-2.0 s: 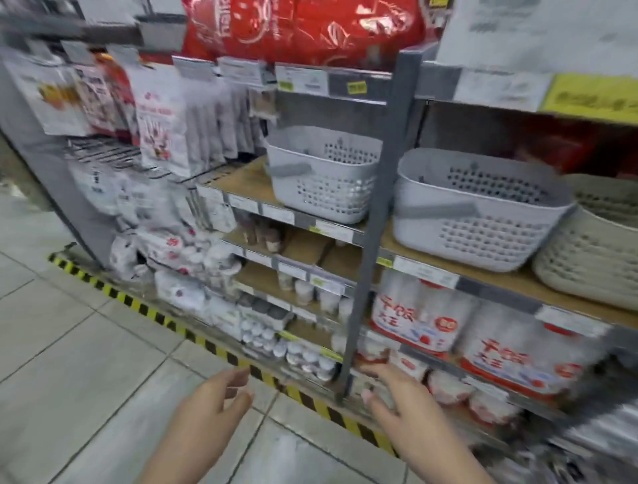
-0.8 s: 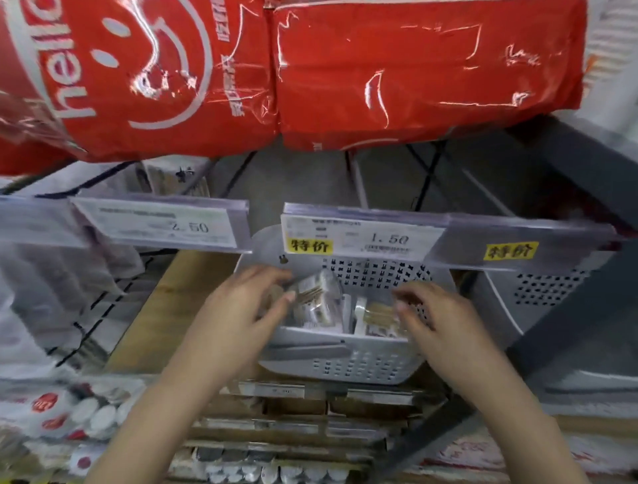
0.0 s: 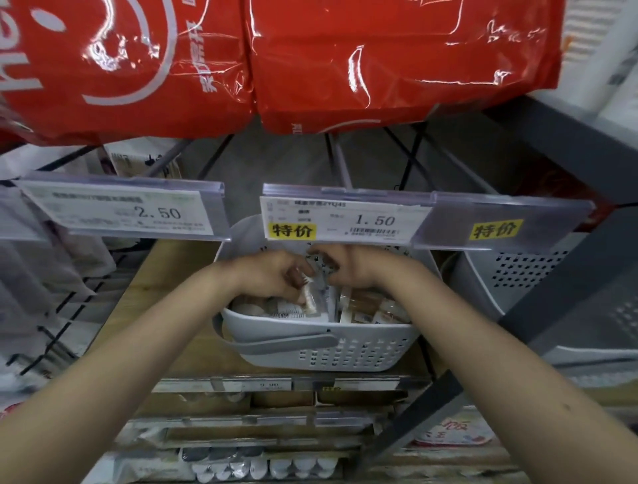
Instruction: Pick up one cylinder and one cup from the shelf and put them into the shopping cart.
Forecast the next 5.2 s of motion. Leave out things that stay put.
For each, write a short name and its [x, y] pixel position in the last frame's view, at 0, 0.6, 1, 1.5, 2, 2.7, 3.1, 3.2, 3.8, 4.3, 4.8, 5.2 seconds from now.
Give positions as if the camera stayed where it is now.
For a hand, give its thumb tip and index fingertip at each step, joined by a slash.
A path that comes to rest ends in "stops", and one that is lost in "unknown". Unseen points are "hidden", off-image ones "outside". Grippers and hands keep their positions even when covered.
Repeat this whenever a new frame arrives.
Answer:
clear cotton swab tub with label: [311, 297] [308, 299] [310, 298] [311, 299] [311, 300] [310, 294] [318, 264] [317, 283] outside outside outside outside
clear cotton swab tub: [319, 269] [316, 275] [316, 276] [319, 278] [323, 272] [356, 267] [385, 279] [391, 295] outside outside outside outside
left hand: [302, 302]/[313, 277] [301, 311]/[309, 291] [304, 311]/[307, 290] [309, 312]/[309, 288] [314, 312]/[309, 288] [315, 306]/[314, 284] [326, 294]/[330, 236] [328, 319]/[333, 249] outside outside outside outside
right hand: [323, 282]/[306, 251] [320, 295]/[304, 264] [318, 283]/[307, 264] [326, 288]/[310, 260] [336, 287]/[318, 248] [374, 286]/[372, 252] [378, 303]/[395, 247] [381, 320]/[410, 256] outside outside outside outside

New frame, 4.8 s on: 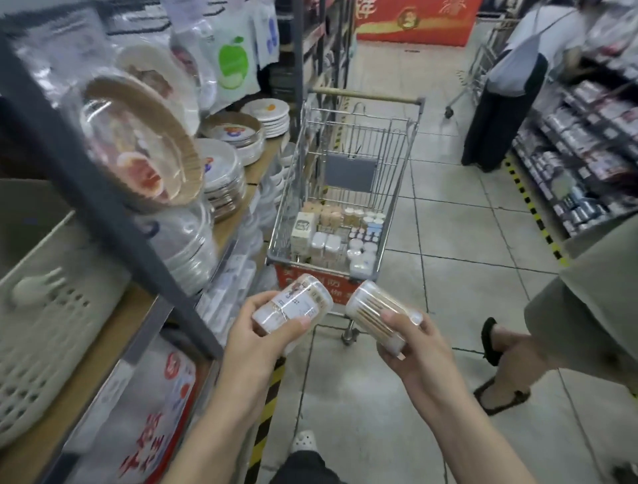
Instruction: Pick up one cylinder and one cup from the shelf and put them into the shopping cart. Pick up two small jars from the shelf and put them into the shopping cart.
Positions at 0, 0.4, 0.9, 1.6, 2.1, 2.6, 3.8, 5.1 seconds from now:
clear cotton swab tub with label: [293, 309] [318, 225] [332, 204] [346, 214] [357, 228] [358, 225] [365, 198] hidden
clear cotton swab tub: [383, 316] [383, 239] [378, 206] [366, 216] [369, 223] [370, 220] [378, 201] hidden
left hand: [310, 325]/[287, 296] [330, 234]/[306, 219] [339, 218]/[327, 202] [354, 222]/[345, 212] [355, 238]/[358, 222] [357, 238]/[357, 221] [317, 250]/[311, 246] unknown
right hand: [373, 327]/[388, 306] [384, 244]/[393, 240] [375, 221]/[386, 212] [359, 224]/[376, 222] [365, 235]/[378, 226] [365, 236]/[377, 229] [373, 243]/[367, 240] outside

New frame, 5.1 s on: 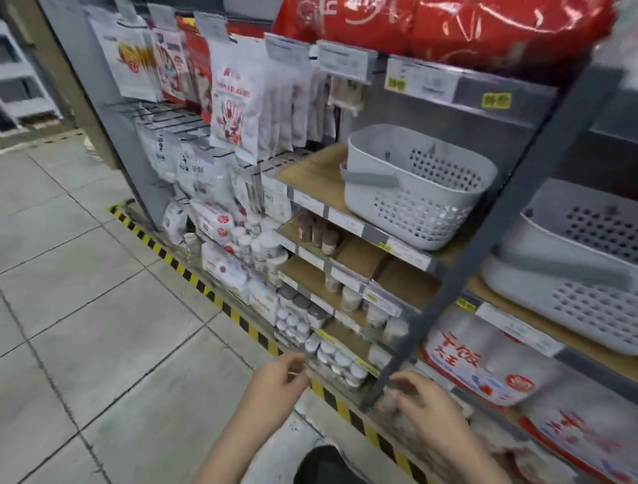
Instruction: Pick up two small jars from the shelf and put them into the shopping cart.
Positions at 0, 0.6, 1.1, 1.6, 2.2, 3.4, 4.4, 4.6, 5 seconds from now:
white-lidded toothpick jar: hidden hidden hidden [449, 227] [449, 227] [445, 222] [443, 158] [536, 247] outside
white-lidded toothpick jar: hidden hidden [422, 178] [432, 208] [432, 210] hidden [495, 216] [594, 328] outside
left hand: [313, 358]/[314, 345] [346, 159]/[354, 149] [383, 149]/[390, 142] [385, 160]/[394, 155] [416, 186]/[419, 192] [437, 224]/[461, 221] [437, 187]/[469, 151] [526, 280]/[573, 254] outside
right hand: [389, 385]/[382, 373] [420, 169]/[411, 159] [427, 173]/[426, 165] [426, 211]/[431, 206] [427, 215]/[441, 208] [452, 163]/[467, 155] [460, 221]/[513, 205] [542, 323]/[625, 319] outside

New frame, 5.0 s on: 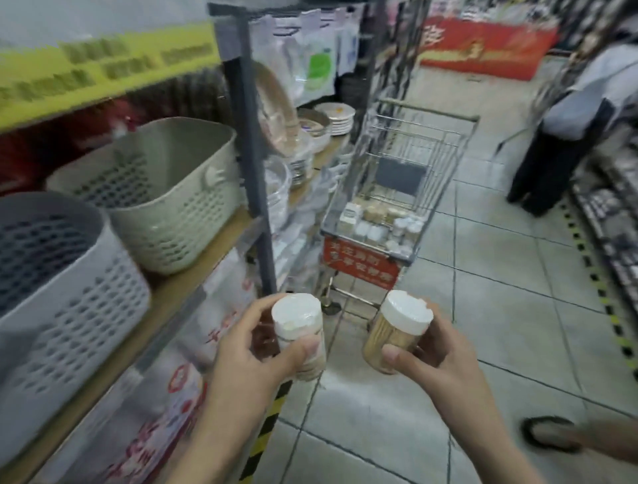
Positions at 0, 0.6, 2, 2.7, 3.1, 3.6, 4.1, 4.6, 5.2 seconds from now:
white-lidded toothpick jar: [299, 334] [365, 190] [388, 184] [390, 211] [389, 218] [391, 213] [390, 214] [390, 214] hidden
white-lidded toothpick jar: [397, 330] [415, 214] [408, 189] [399, 217] [398, 221] [399, 215] [399, 216] [399, 216] hidden
left hand: [316, 346]/[305, 299] [383, 191]/[370, 177] [395, 186]/[389, 178] [392, 211]/[391, 206] [389, 226]/[385, 217] [385, 217]/[386, 210] [379, 185]/[378, 182] [390, 192]/[384, 188] [333, 336]/[314, 333]
right hand: [382, 354]/[389, 301] [404, 219]/[415, 202] [402, 188]/[408, 183] [395, 215]/[402, 213] [390, 226]/[400, 221] [396, 220]/[401, 215] [406, 188]/[407, 185] [413, 193]/[406, 190] [350, 290]/[341, 290]

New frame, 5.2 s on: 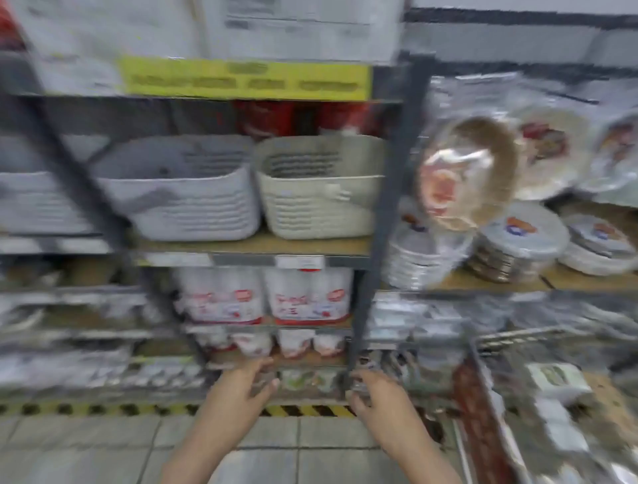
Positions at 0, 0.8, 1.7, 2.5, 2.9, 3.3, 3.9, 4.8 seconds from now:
white-lidded toothpick jar: hidden hidden hidden outside outside outside [6, 168] outside
white-lidded toothpick jar: hidden hidden [20, 170] [94, 206] [65, 185] [47, 170] [51, 163] outside
gray perforated plastic basket: [45, 188] [45, 188] [45, 188] outside outside outside stops
left hand: [266, 379]/[267, 360] outside outside outside outside outside/[8, 175] outside/[26, 160] outside
right hand: [335, 383]/[337, 374] [38, 320]/[42, 309] [31, 169]/[30, 171] [81, 214]/[96, 211] [60, 197]/[73, 186] [38, 179]/[52, 160] [39, 174]/[55, 155] outside

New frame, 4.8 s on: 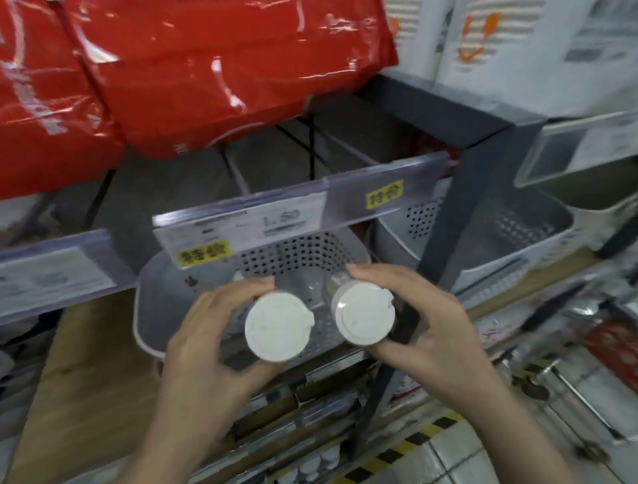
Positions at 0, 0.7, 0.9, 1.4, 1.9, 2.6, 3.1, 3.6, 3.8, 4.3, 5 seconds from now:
white-lidded toothpick jar: [277, 325] outside outside outside outside outside outside outside outside outside outside
white-lidded toothpick jar: [360, 309] outside outside outside outside outside outside outside outside outside outside
left hand: [308, 358]/[279, 285] outside outside outside outside outside outside outside outside outside outside
right hand: [358, 338]/[354, 272] outside outside outside outside outside outside outside outside outside outside

